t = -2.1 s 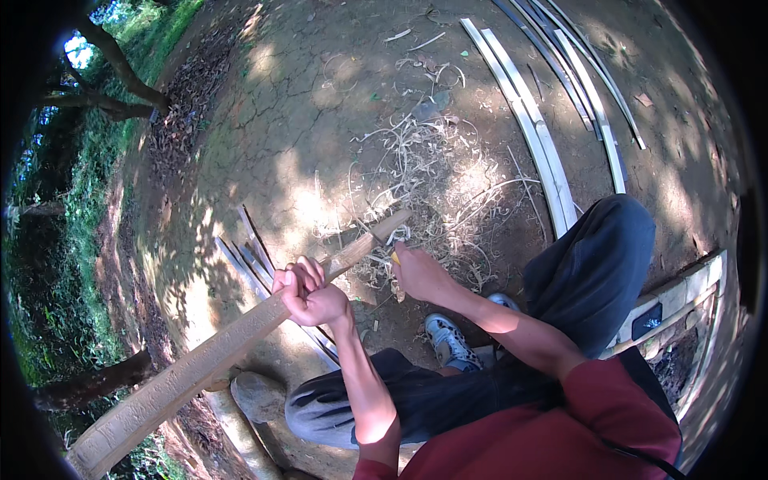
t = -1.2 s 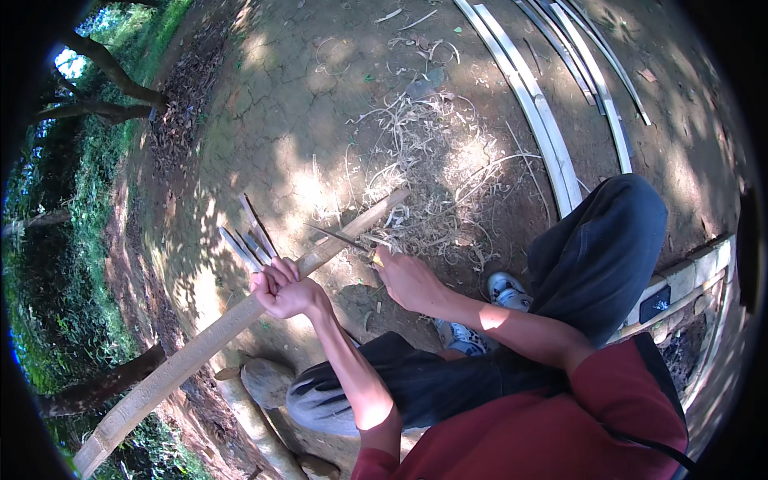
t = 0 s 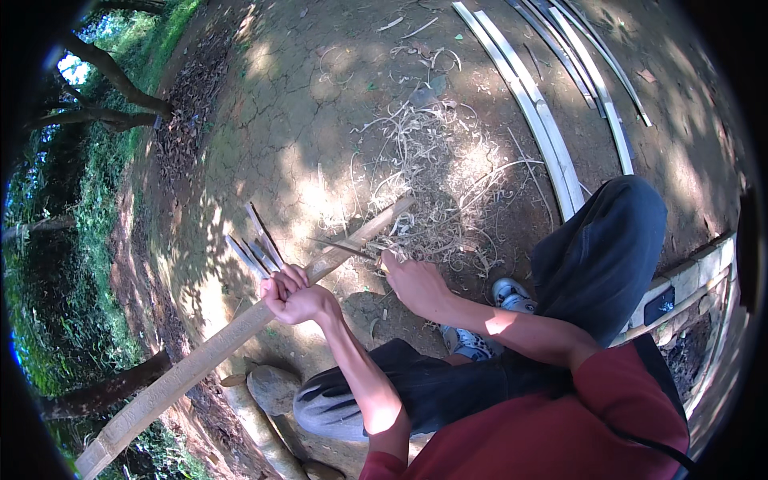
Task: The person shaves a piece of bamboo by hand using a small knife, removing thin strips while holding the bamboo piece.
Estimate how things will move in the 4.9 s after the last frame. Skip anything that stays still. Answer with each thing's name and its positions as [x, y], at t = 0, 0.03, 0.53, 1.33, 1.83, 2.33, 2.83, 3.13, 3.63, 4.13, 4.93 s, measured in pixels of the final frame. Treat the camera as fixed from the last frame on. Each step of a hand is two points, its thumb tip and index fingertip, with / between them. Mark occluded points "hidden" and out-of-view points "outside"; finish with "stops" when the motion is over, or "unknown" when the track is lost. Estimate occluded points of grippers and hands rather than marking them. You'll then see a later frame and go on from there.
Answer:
long tan bamboo slat: [252, 320] [253, 320] [246, 322] [244, 330] [245, 320] [249, 317] [254, 323] [256, 311] [249, 311] [247, 312] [244, 306]
small yellow-handled knife: [364, 254] [360, 258] [384, 244] [385, 245] [395, 238] [373, 240] [438, 229] [389, 239] [387, 242] [400, 241] [392, 240]
left hand: [266, 282]/[284, 299] [268, 282]/[286, 299] [265, 284]/[281, 297] [278, 282]/[290, 293] [285, 269]/[298, 279] [275, 275]/[285, 281] [300, 264]/[309, 279] [288, 261]/[299, 275] [280, 267]/[289, 276] [276, 268]/[287, 282] [284, 260]/[291, 274]
right hand: [401, 268]/[399, 257] [402, 269]/[399, 258] [403, 261]/[404, 248] [400, 266]/[403, 256] [405, 258]/[411, 244] [399, 264]/[402, 249] [435, 239]/[439, 231] [407, 261]/[411, 249] [406, 263]/[409, 255] [409, 258]/[414, 248] [404, 259]/[409, 247]

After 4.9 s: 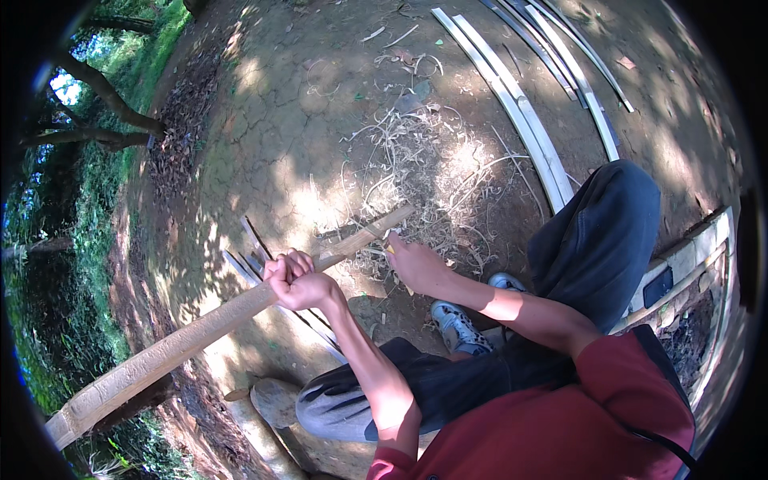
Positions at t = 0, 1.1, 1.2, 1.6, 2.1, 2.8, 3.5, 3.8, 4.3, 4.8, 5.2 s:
long tan bamboo slat: [240, 308] [255, 318] [253, 317] [244, 301] [250, 299] [263, 295] [250, 271] [247, 258] [246, 268] [237, 280] [238, 298]
small yellow-handled knife: [383, 241] [402, 226] [402, 224] [403, 224] [401, 224] [409, 223] [389, 232] [380, 232] [388, 238] [391, 232] [409, 231]
left hand: [277, 262]/[285, 276] [288, 268]/[296, 283] [292, 263]/[299, 279] [282, 254]/[290, 269] [294, 244]/[303, 263] [308, 241]/[315, 258] [296, 223]/[302, 240] [290, 215]/[294, 228] [298, 219]/[303, 238] [294, 231]/[301, 244] [297, 243]/[305, 260]
right hand: [396, 259]/[401, 247] [417, 242]/[419, 236] [418, 240]/[420, 236] [417, 241]/[421, 235] [415, 241]/[420, 234] [426, 238]/[426, 233] [403, 252]/[408, 240] [399, 256]/[404, 243] [401, 254]/[406, 239] [400, 250]/[405, 235] [420, 248]/[424, 239]

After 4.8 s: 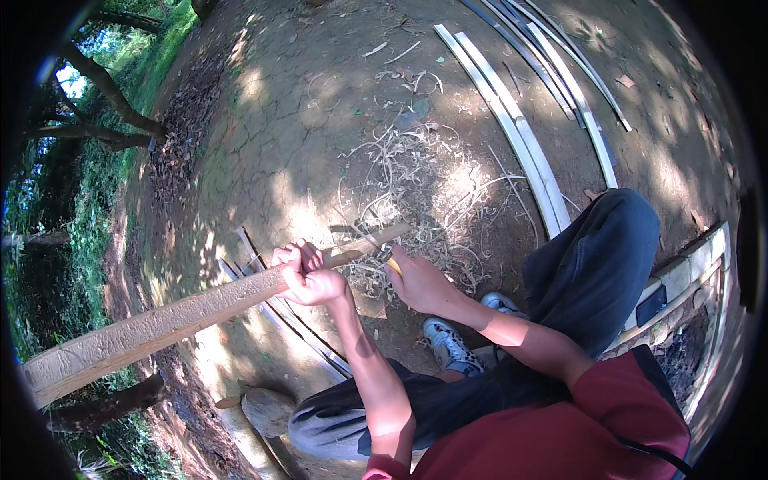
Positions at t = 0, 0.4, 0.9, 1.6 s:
long tan bamboo slat: [234, 298] [234, 315] [221, 325] [227, 335]
small yellow-handled knife: [384, 253] [403, 251] [403, 264] [374, 269]
left hand: [289, 252]/[296, 265] [292, 264]/[299, 281] [268, 283]/[273, 300] [281, 288]/[289, 306]
right hand: [393, 271]/[398, 256] [413, 268]/[418, 259] [411, 276]/[417, 267] [381, 284]/[387, 271]

